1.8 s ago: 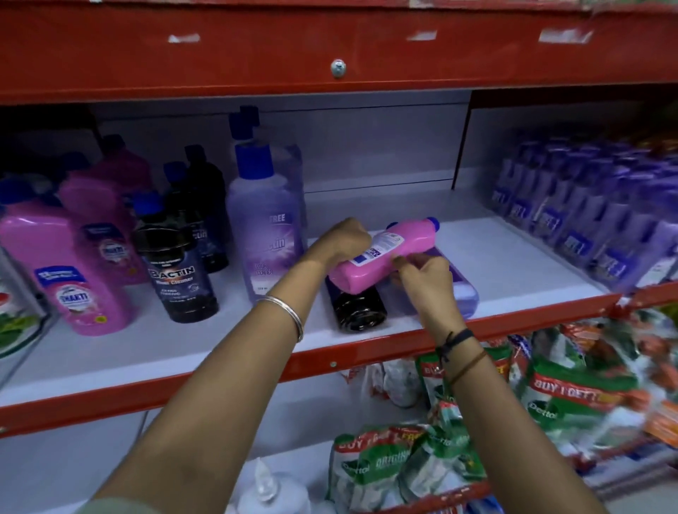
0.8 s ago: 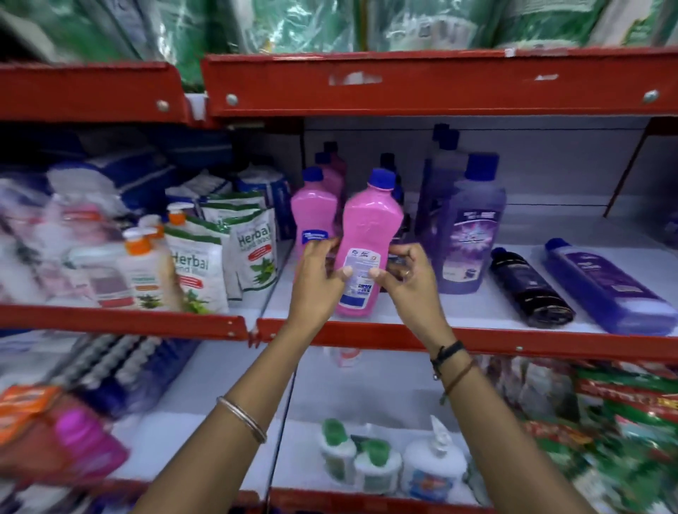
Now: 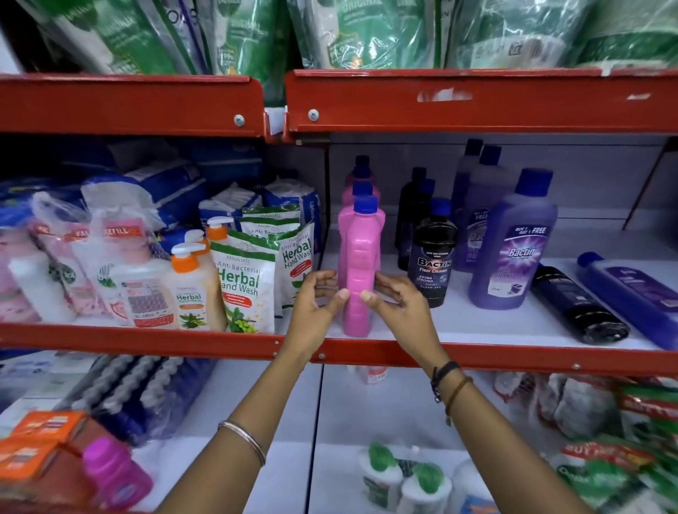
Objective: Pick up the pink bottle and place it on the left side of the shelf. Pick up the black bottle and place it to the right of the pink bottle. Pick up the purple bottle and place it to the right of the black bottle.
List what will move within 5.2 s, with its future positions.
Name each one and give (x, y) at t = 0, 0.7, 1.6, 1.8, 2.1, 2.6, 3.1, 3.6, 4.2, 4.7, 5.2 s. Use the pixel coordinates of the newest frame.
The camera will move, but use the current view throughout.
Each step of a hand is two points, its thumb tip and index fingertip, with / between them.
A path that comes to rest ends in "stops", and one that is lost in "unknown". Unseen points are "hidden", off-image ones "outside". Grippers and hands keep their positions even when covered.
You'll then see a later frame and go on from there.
black Bactin bottle with blue cap: (575, 303) (575, 303) (576, 301) (576, 302) (594, 273) (457, 276) (448, 280) (437, 275) stops
purple Bactin bottle with blue cap: (636, 298) (636, 298) (636, 298) (636, 298) (636, 298) (636, 298) (636, 298) (636, 298) (636, 298) (625, 300) (592, 256)
left hand: (347, 290)/(339, 275) (355, 298)/(334, 271) (577, 292)/(544, 287) (577, 308)/(539, 289) (588, 290)/(574, 258) (448, 304)/(438, 271) (426, 299)/(430, 271) (435, 304)/(413, 274) (602, 307)/(607, 286) (671, 307)/(620, 292) (626, 288)/(584, 250)
right hand: (363, 293)/(369, 272) (377, 281)/(372, 268) (592, 289)/(584, 300) (588, 295)/(593, 305) (611, 279)/(610, 264) (468, 291)/(477, 268) (457, 296)/(456, 279) (456, 283)/(446, 271) (647, 288)/(640, 281) (662, 291)/(662, 301) (640, 291)/(662, 263)

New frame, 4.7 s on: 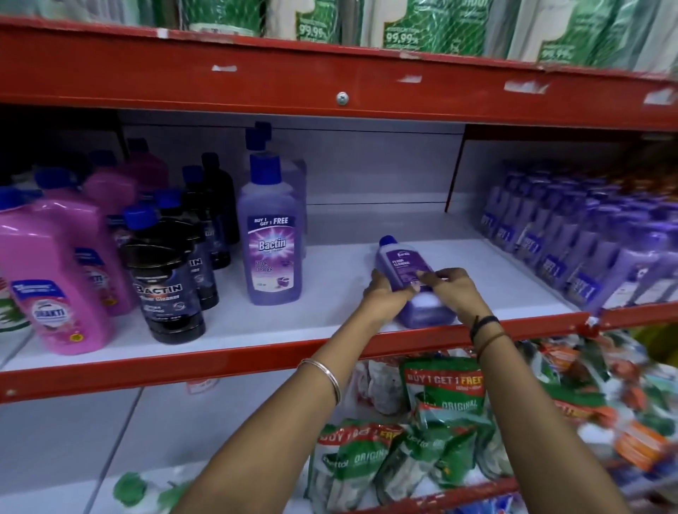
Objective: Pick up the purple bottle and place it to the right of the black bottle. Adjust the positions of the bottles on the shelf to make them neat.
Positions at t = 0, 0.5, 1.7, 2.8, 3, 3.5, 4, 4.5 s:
black Bactin bottle with blue cap: (162, 279) (162, 279) (162, 279) (162, 279) (162, 279) (162, 279) (149, 287) (142, 296)
purple Bactin bottle with blue cap: (412, 281) (359, 243) (278, 256) (271, 261) stops
left hand: (417, 288)/(390, 276) (359, 275)/(330, 239) (288, 310)/(253, 278) (214, 294)/(230, 254) (210, 309)/(222, 265) (67, 313)/(97, 262) (72, 311)/(99, 266) outside/(45, 297)
right hand: (418, 272)/(428, 280) (366, 277)/(389, 248) (271, 288)/(285, 269) (321, 269)/(304, 257) (322, 284)/(306, 262) (179, 339)/(194, 283) (153, 289)/(160, 261) (127, 342)/(171, 298)

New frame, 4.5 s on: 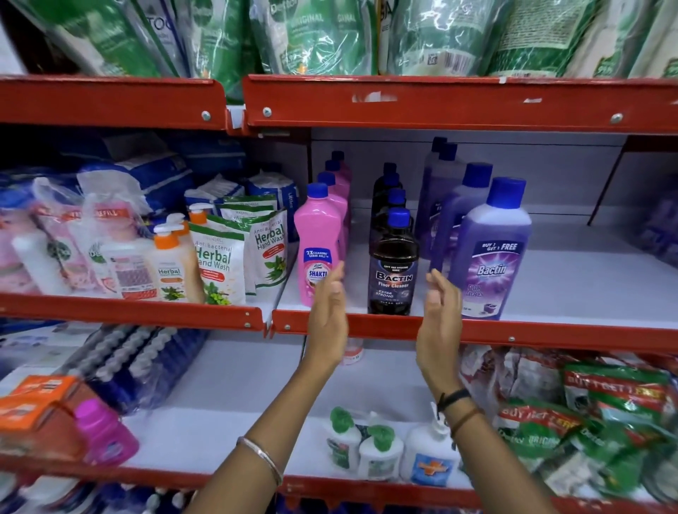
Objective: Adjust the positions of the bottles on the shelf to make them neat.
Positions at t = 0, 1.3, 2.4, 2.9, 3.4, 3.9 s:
left hand: (337, 278)/(342, 258) (266, 261)/(295, 244) (364, 276)/(366, 261) (372, 275)/(368, 259) (465, 271)/(455, 262) (449, 261)/(450, 254)
right hand: (435, 289)/(426, 267) (363, 273)/(349, 263) (425, 280)/(410, 265) (430, 275)/(404, 268) (540, 278)/(516, 262) (602, 272)/(518, 263)

